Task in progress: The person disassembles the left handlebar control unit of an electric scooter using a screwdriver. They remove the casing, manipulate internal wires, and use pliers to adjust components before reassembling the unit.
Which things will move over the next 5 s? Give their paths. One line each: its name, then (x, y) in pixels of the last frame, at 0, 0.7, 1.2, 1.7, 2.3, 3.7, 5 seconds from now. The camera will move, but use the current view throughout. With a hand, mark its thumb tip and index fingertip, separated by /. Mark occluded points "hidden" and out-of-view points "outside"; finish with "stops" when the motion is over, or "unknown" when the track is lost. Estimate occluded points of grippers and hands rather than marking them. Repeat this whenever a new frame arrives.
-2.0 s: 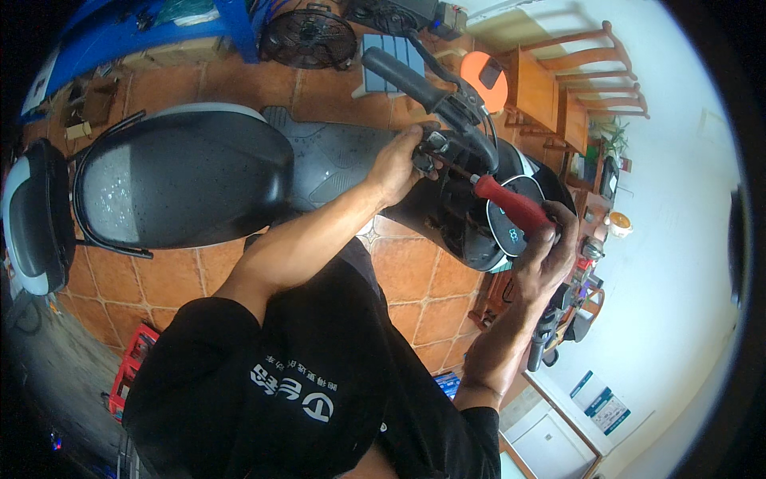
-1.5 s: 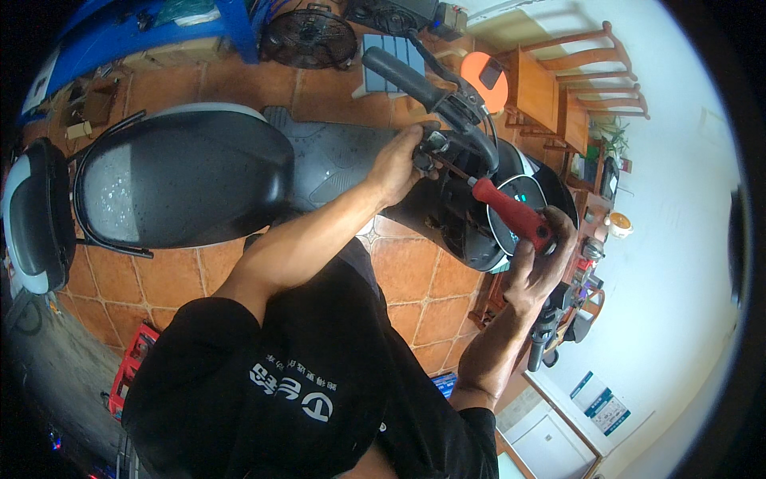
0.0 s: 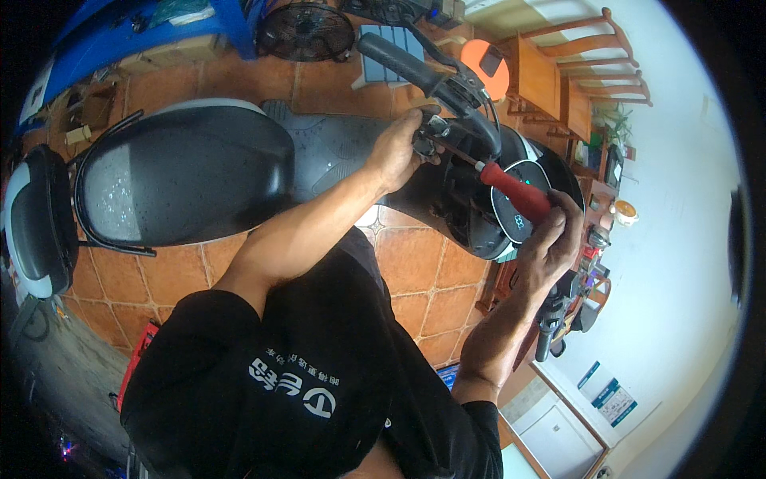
red-handled screwdriver: (497, 178) (496, 177) (452, 229) (422, 206) hidden (427, 226) hidden
black handlebar switch housing: (429, 135) (427, 135) (425, 135) (431, 131) (420, 121) (414, 134) (414, 130)
switch cover plate with metal clamp: (430, 137) (428, 136) (426, 137) (422, 132) (417, 124) (413, 135) (412, 131)
left hand: (415, 111)/(438, 112) (413, 112)/(437, 114) (415, 114)/(438, 111) (418, 116)/(439, 108) (415, 97)/(445, 114) (397, 110)/(421, 103) (406, 109)/(427, 107)
right hand: (550, 210)/(557, 192) (534, 212)/(565, 201) (459, 168)/(462, 162) (428, 138)/(432, 139) (370, 179)/(368, 180) (438, 175)/(442, 167) (424, 134)/(432, 126)

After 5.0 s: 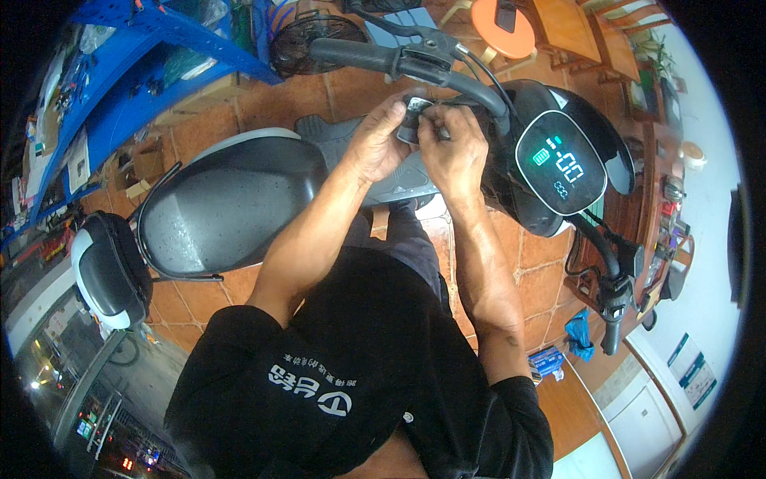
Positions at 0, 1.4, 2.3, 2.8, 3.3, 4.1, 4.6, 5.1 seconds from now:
right hand: (428, 121)/(432, 110) (420, 139)/(420, 121) (426, 144)/(427, 129) (422, 137)/(425, 124) (432, 140)/(436, 124) (435, 147)/(443, 127) (445, 134)/(441, 126) (432, 138)/(436, 130)

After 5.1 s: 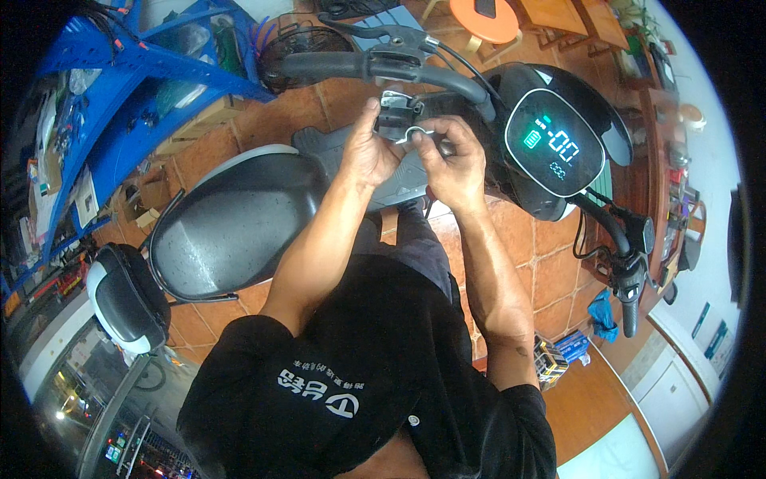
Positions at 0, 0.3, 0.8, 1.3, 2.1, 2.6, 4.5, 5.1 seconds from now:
red-handled screwdriver: (430, 195) (441, 206) (455, 219) (464, 234) (481, 267) (483, 252) (500, 233) (457, 210)
black handlebar switch housing: (397, 116) (395, 115) (400, 111) (388, 103) (408, 127) stops
switch cover plate with metal clamp: (399, 121) (397, 120) (448, 185) hidden hidden hidden hidden hidden
left hand: (368, 100)/(397, 92) (369, 99)/(398, 93) (368, 90)/(407, 92) (349, 78)/(404, 78) (376, 115)/(400, 96) (376, 113)/(397, 94) (372, 117)/(399, 101) (380, 122)/(397, 95)
right hand: (419, 136)/(422, 128) (411, 119)/(413, 110) (452, 183)/(457, 180) (413, 152)/(419, 152) (537, 252)/(538, 233) (563, 252)/(566, 222) (583, 228)/(582, 204) (447, 176)/(450, 152)

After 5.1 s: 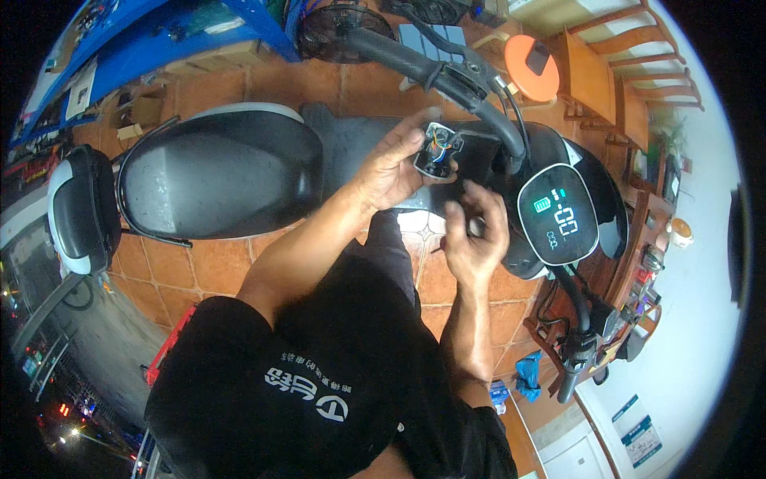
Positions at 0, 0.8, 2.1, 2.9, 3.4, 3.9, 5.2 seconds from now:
red-handled screwdriver: (452, 241) (456, 231) (451, 240) (456, 215) (453, 215) (451, 211) (449, 209)
black handlebar switch housing: (438, 151) (458, 159) (497, 163) (439, 165) (436, 165) (433, 164) (429, 160)
left hand: (416, 131)/(439, 113) (435, 124)/(456, 137) (464, 163)/(478, 134) (416, 159)/(429, 160) (412, 159)/(421, 156) (413, 160)/(426, 150) (402, 152)/(424, 145)
right hand: (454, 206)/(468, 186) (458, 180)/(480, 171) (509, 194)/(506, 178) (438, 193)/(450, 186) (430, 194)/(445, 187) (431, 190)/(446, 183) (430, 187)/(443, 182)

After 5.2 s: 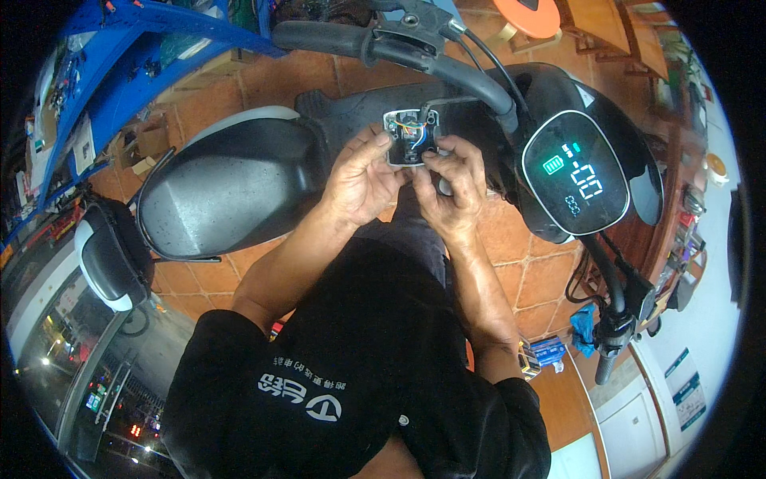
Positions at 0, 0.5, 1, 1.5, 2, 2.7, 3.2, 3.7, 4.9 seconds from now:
left hand: (377, 135)/(402, 120) (376, 135)/(402, 123) (371, 137)/(397, 125) (370, 139)/(393, 125) (366, 142)/(386, 131) (363, 137)/(396, 126) (373, 137)/(393, 129) (374, 140)/(395, 120) (369, 129)/(409, 120)
right hand: (420, 165)/(429, 158) (417, 166)/(428, 160) (413, 168)/(426, 162) (413, 171)/(427, 163) (409, 174)/(425, 163) (408, 171)/(424, 162) (410, 170)/(425, 161) (408, 173)/(425, 162) (402, 179)/(420, 169)

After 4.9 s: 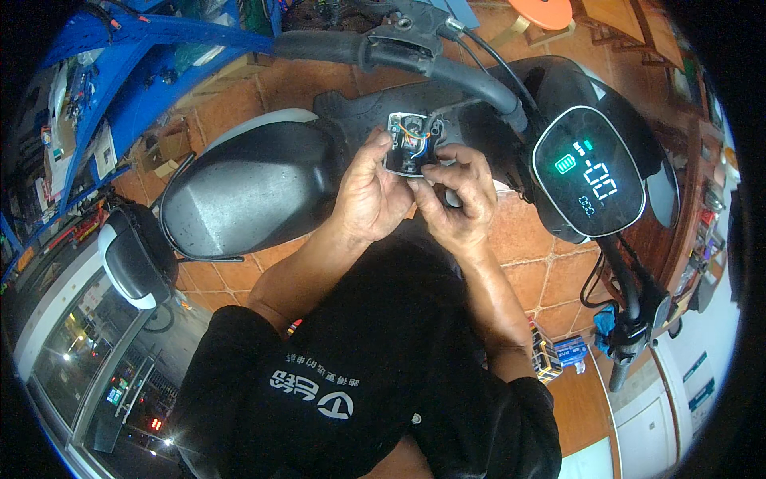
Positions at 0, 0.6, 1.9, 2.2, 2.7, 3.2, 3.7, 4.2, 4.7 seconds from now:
red-handled screwdriver: (454, 199) (474, 187) (446, 145) (445, 148) (466, 155) (460, 153) stops
black handlebar switch housing: (412, 144) (410, 142) (402, 127) (403, 131) stops
left hand: (376, 132)/(417, 122) (372, 132)/(412, 116) (399, 156)/(396, 100) (397, 156)/(397, 106) (372, 135)/(398, 111) (365, 115)/(411, 110) stops
right hand: (412, 182)/(428, 171) (440, 165)/(446, 152) (419, 132)/(426, 134) (419, 134)/(427, 135) (435, 138)/(444, 127) (430, 139)/(436, 117) (427, 134)/(435, 119) (427, 132)/(436, 123) (425, 132)/(433, 116)

